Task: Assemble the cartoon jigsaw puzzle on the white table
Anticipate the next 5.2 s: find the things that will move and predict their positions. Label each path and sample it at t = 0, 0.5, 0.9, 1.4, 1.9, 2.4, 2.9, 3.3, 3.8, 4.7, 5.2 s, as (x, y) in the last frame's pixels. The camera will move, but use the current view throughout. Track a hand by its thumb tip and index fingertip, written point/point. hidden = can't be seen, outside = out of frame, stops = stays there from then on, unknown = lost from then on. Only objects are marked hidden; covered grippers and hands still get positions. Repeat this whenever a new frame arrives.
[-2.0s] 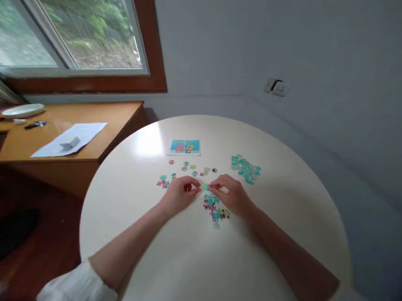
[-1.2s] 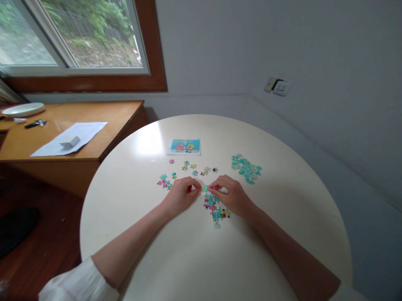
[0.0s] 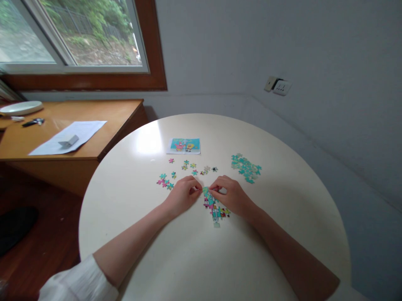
left hand: (199, 191)/(202, 193) (199, 191)/(202, 194) (199, 191)/(202, 194) (199, 191)/(202, 195) (199, 191)/(203, 195) (200, 191)/(203, 194) (200, 191)/(203, 195) (198, 189)/(200, 192) (195, 188)/(197, 190) (193, 185)/(195, 188) (190, 181)/(192, 184)
right hand: (211, 190)/(212, 194) (211, 191)/(212, 194) (212, 191)/(213, 194) (212, 191)/(214, 195) (213, 191)/(214, 194) (217, 185)/(213, 189) (216, 189)/(210, 193) (218, 184)/(209, 189) (217, 186)/(209, 189) (213, 195)/(212, 189) (219, 180)/(219, 184)

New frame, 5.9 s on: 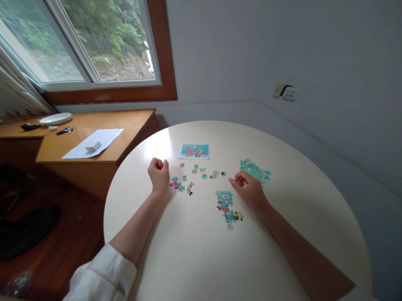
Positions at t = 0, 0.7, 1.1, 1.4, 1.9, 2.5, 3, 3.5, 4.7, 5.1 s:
puzzle piece with black patch: (224, 173) (224, 173) (224, 173) (224, 173) (224, 173) (224, 173) (224, 173) (224, 173) (230, 181) (232, 181)
right hand: (232, 179)/(237, 184) (238, 176)/(243, 179) (238, 179)/(244, 184) (235, 178)/(241, 183) (230, 179)/(239, 184) (228, 180)/(242, 186) (229, 179)/(245, 187) (232, 177)/(226, 178) (234, 180)/(229, 180) (232, 182)/(232, 181)

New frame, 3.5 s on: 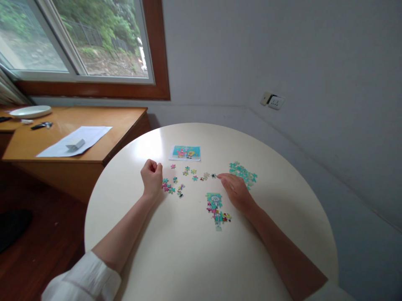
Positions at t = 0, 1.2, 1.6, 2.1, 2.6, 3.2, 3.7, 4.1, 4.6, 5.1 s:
puzzle piece with black patch: (214, 176) (220, 183) (222, 183) (221, 182) (227, 189) (249, 222) (236, 233) (211, 247) (198, 240) (201, 239)
left hand: (160, 165)/(155, 171) (160, 166)/(156, 172) (162, 168)/(159, 173) (167, 171)/(165, 175) (168, 190)/(172, 190) (155, 217)/(161, 208) (167, 220)/(172, 218) (198, 228)/(199, 238) (196, 234)/(195, 237) (195, 236)/(197, 234)
right hand: (222, 179)/(216, 180) (224, 183)/(219, 182) (222, 184)/(222, 183) (222, 184)/(219, 182) (227, 190)/(225, 187) (246, 218)/(242, 210) (233, 230)/(234, 223) (211, 245)/(210, 233) (200, 238)/(200, 240) (204, 236)/(205, 242)

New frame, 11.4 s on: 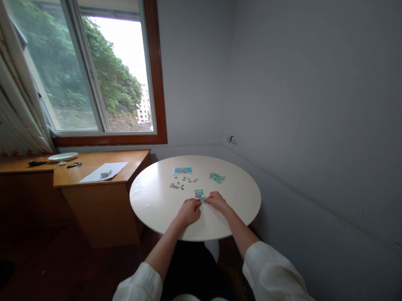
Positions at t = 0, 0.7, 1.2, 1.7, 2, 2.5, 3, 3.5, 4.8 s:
left hand: (197, 210)/(204, 206) (198, 210)/(204, 207) (198, 210)/(204, 208) (197, 210)/(204, 207) (197, 210)/(204, 207) (197, 209)/(203, 204) (187, 201)/(191, 200) stops
right hand: (206, 200)/(209, 203) (205, 200)/(208, 203) (205, 201)/(208, 202) (204, 200)/(209, 201) (204, 201)/(209, 202) (215, 192)/(218, 198) (214, 191)/(216, 194) (214, 191)/(217, 194) (211, 192)/(220, 199)

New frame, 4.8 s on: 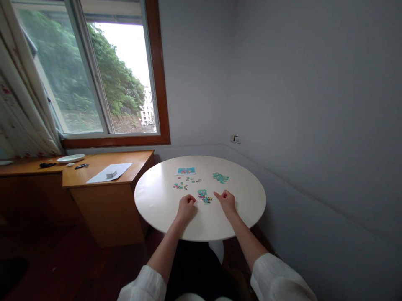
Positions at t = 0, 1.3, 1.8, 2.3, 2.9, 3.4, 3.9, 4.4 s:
right hand: (215, 192)/(224, 199) (223, 190)/(222, 195) (219, 191)/(220, 193) (217, 195)/(221, 198) (215, 194)/(222, 198) (213, 193)/(222, 199) (215, 191)/(221, 197) (220, 192)/(219, 195)

